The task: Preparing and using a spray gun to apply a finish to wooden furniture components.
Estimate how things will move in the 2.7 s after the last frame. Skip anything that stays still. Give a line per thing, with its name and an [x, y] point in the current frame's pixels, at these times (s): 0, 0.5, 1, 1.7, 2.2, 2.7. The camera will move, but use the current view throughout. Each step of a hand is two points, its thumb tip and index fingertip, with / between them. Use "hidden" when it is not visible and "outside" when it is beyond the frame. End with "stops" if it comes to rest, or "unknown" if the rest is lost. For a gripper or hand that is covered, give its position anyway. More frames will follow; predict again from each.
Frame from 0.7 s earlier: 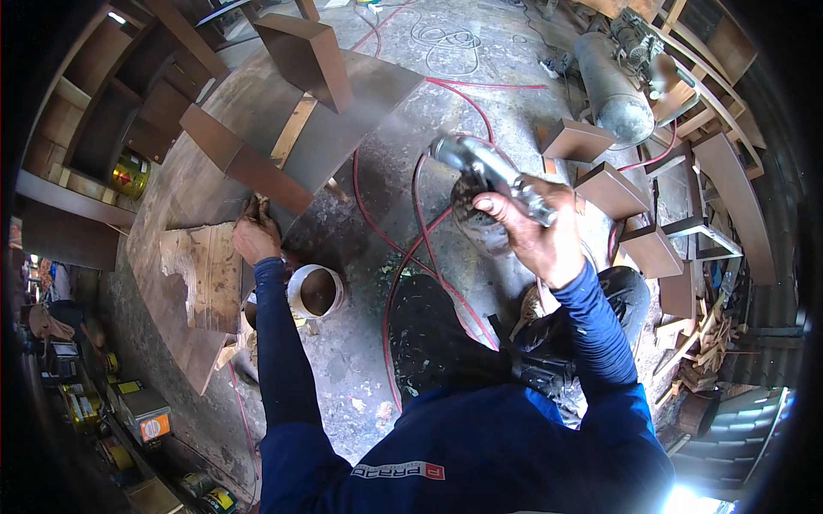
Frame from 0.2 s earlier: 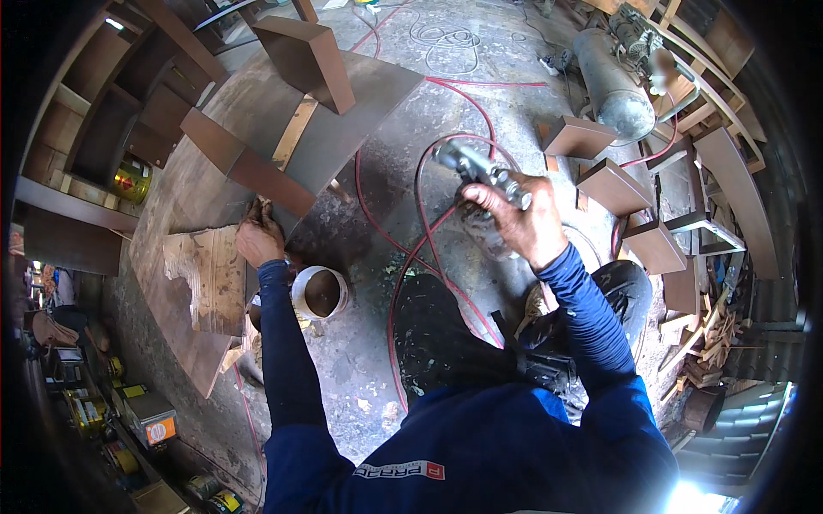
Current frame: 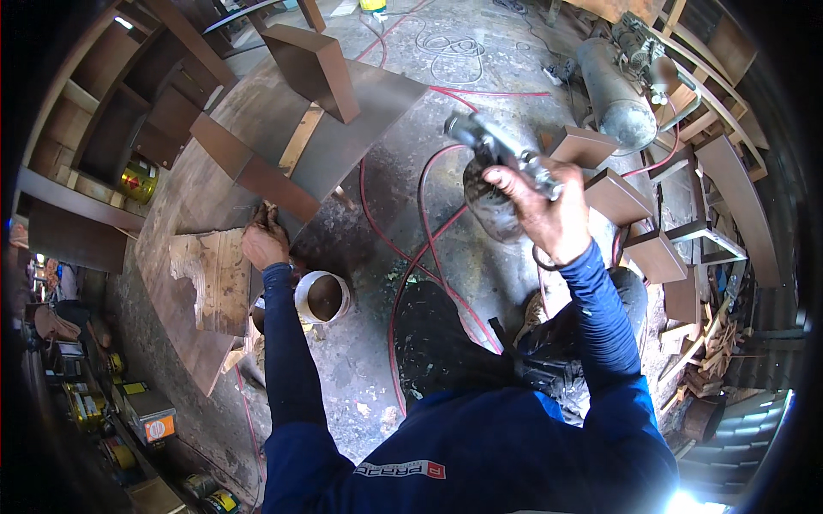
metal spray gun with paint cup: [499, 173] [563, 181] [556, 190] [555, 219] [535, 224] [523, 242]
brown wooden drawer box: [253, 167] [279, 159] [293, 112] [312, 106] [292, 104] [264, 139]
left hand: [271, 211]/[263, 206] [303, 214]/[295, 214] [317, 165]/[304, 163] [282, 126]/[249, 85] [277, 107]/[243, 90] [248, 145]/[219, 130]
right hand: [489, 178]/[507, 172] [575, 168]/[575, 171] [563, 174]/[563, 182] [547, 221]/[559, 204] [530, 232]/[535, 216] [519, 250]/[519, 230]

